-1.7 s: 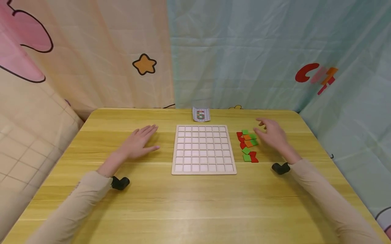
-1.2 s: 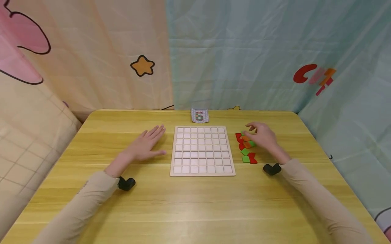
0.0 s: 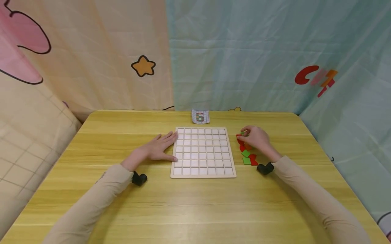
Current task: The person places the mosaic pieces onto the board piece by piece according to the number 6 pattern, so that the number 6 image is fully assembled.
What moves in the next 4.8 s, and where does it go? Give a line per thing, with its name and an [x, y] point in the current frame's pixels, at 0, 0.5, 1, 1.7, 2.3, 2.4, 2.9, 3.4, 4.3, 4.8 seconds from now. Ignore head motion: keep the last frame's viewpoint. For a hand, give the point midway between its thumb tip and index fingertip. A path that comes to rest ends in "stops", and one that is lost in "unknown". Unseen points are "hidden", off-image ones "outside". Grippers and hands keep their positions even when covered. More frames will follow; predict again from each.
red quarter-circle mosaic piece: [239, 136] [239, 136] [237, 135] [236, 135] [235, 132] [234, 132] [225, 131] [218, 132] [209, 135] [208, 136]
right hand: [238, 135] [237, 136] [235, 136] [234, 136] [233, 133] [232, 133] [222, 132] [214, 133] [206, 137] [205, 137]

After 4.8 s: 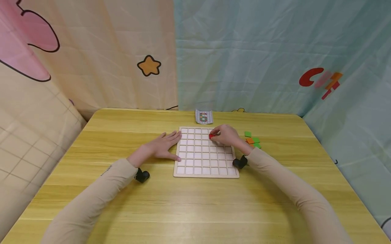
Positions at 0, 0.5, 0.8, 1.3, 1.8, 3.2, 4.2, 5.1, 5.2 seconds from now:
right hand: [208, 137] [208, 138] [209, 138] [214, 133] [226, 129] [260, 130] [252, 132] [249, 140] [249, 140]

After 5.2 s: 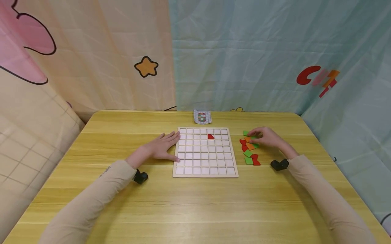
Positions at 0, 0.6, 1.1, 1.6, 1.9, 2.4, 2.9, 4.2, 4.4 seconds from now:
orange square mosaic piece: [248, 139] [247, 139] [247, 139] [246, 137] [241, 134] [232, 134] [222, 134] [204, 135] [204, 136]
right hand: [247, 139] [246, 140] [246, 141] [244, 138] [240, 136] [231, 136] [221, 135] [202, 136] [202, 137]

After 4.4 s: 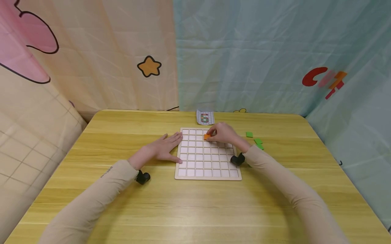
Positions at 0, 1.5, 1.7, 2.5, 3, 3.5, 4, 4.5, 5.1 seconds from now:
red quarter-circle mosaic piece: [244, 144] [244, 144] [244, 144] [244, 144] [244, 144] [242, 144] [243, 143] [236, 139] [222, 136]
right hand: [205, 138] [221, 134] [226, 134] [243, 142] [244, 144] [242, 143] [243, 143] [236, 141] [222, 139]

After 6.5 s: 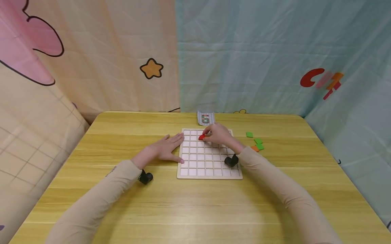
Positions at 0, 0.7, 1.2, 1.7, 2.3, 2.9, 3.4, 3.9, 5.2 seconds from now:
right hand: [200, 138] [199, 138] [200, 138] [205, 135] [236, 130] [251, 132] [249, 134] stops

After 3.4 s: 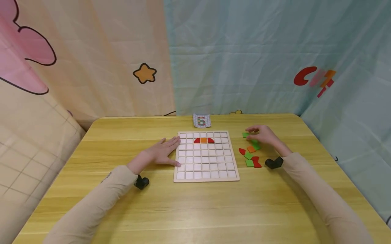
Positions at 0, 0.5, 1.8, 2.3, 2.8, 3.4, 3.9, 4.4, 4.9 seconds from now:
green square mosaic piece: [246, 135] [246, 135] [243, 136] [235, 136] [225, 138] [214, 139] [204, 141] [201, 144] [198, 146]
right hand: [245, 134] [245, 135] [243, 137] [234, 137] [225, 140] [214, 141] [204, 143] [200, 145] [197, 147]

